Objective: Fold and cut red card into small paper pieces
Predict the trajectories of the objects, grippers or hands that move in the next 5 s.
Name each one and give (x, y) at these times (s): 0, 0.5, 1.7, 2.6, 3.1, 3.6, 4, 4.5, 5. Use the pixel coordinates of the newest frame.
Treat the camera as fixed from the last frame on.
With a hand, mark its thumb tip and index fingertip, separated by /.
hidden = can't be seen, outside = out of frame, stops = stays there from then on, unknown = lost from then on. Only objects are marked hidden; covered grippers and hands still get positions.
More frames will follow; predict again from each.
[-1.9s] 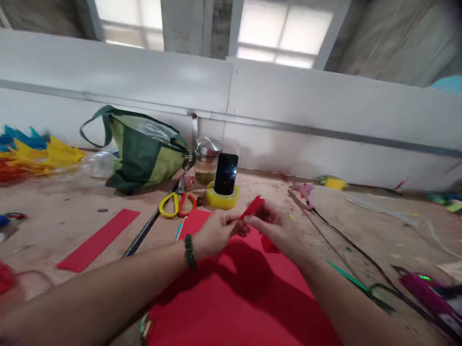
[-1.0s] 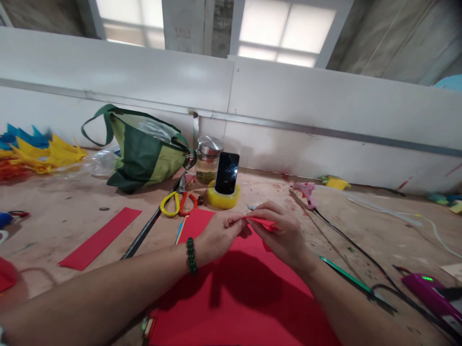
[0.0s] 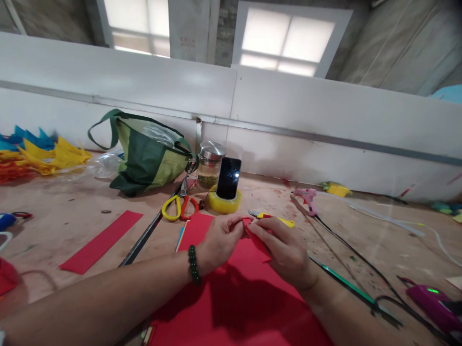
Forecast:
folded red paper strip: (254, 234) (254, 238) (254, 229) (247, 221) (253, 217) (257, 216) (263, 219) (263, 230) (249, 239)
left hand: (251, 222)/(261, 226) (254, 221)/(261, 223) (256, 227)/(255, 244) (256, 233)/(254, 241) (255, 234)/(258, 241) (252, 225)/(255, 234) (251, 231)/(254, 239) (249, 225)/(251, 239) (253, 222)/(256, 237)
right hand: (256, 236)/(245, 228) (256, 238)/(244, 227) (252, 224)/(254, 231) (247, 228)/(249, 219) (250, 222)/(252, 230) (251, 222)/(250, 226) (250, 223)/(250, 231) (253, 225)/(250, 228) (253, 241)/(244, 235)

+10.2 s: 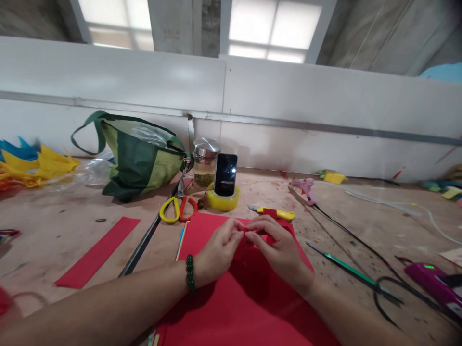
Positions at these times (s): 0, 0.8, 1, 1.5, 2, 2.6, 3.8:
folded red paper strip: (245, 234) (246, 239) (246, 241) (245, 220) (248, 231) (255, 244) (247, 239)
left hand: (247, 229)/(246, 235) (247, 234)/(244, 241) (251, 238)/(245, 244) (258, 235)/(263, 238) (250, 238)/(250, 250) (248, 239)/(253, 250) (252, 236)/(255, 243)
right hand: (249, 232)/(246, 231) (250, 234)/(251, 241) (248, 238)/(253, 244) (254, 226)/(254, 224) (248, 237)/(249, 235) (255, 242)/(248, 242) (257, 253)/(242, 246)

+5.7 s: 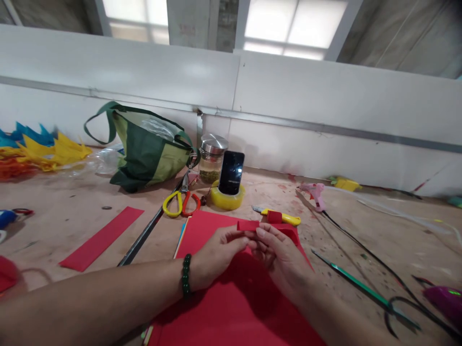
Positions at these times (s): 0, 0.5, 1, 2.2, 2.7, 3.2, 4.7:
folded red paper strip: (248, 227) (245, 241) (248, 240) (249, 248) (250, 244) (252, 249) (248, 246)
left hand: (258, 239)/(264, 238) (255, 250)/(257, 258) (246, 243)/(248, 255) (254, 238)/(248, 259) (254, 243)/(259, 259) (255, 248)/(253, 264) (249, 246)/(245, 261)
right hand: (257, 230)/(257, 227) (247, 245)/(250, 236) (250, 238)/(249, 243) (256, 257)/(244, 245) (271, 251)/(254, 239) (255, 244)/(259, 254) (253, 243)/(251, 247)

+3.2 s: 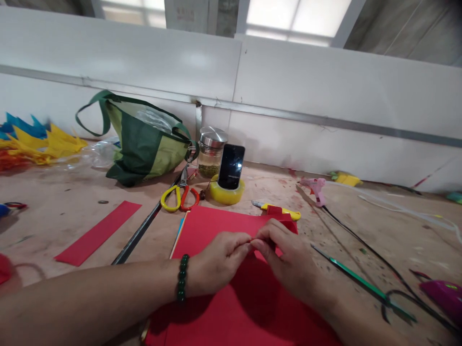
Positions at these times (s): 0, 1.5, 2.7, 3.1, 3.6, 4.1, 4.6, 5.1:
folded red paper strip: (252, 244) (248, 241) (250, 242) (253, 241) (252, 236) (250, 246) (247, 252) hidden
left hand: (255, 243)/(252, 259) (248, 241)/(245, 256) (255, 239)/(245, 257) (259, 238)/(251, 260) (263, 240)/(265, 236) (258, 239)/(249, 251) (263, 246)/(243, 270) (199, 235)/(182, 247)
right hand: (255, 239)/(258, 249) (252, 238)/(251, 242) (255, 246)/(249, 245) (249, 246)/(242, 239) (259, 240)/(249, 240) (251, 243)/(246, 246) (247, 262)/(252, 266) (236, 276)/(243, 280)

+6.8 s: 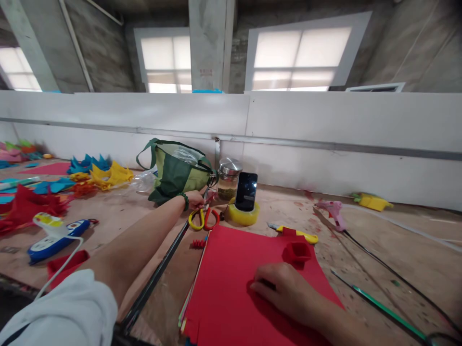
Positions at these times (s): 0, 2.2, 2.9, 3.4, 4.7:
chopsticks in printed plastic wrapper: hidden (204, 215) (226, 233) (224, 246) (241, 287)
left hand: (213, 203)/(212, 202) (208, 221)/(201, 223) (224, 217)/(223, 222) (212, 205)/(215, 211) (268, 283)/(257, 306)
right hand: (254, 282)/(259, 293) (351, 314)/(336, 295) (237, 279)/(251, 302) (244, 287)/(251, 309) outside

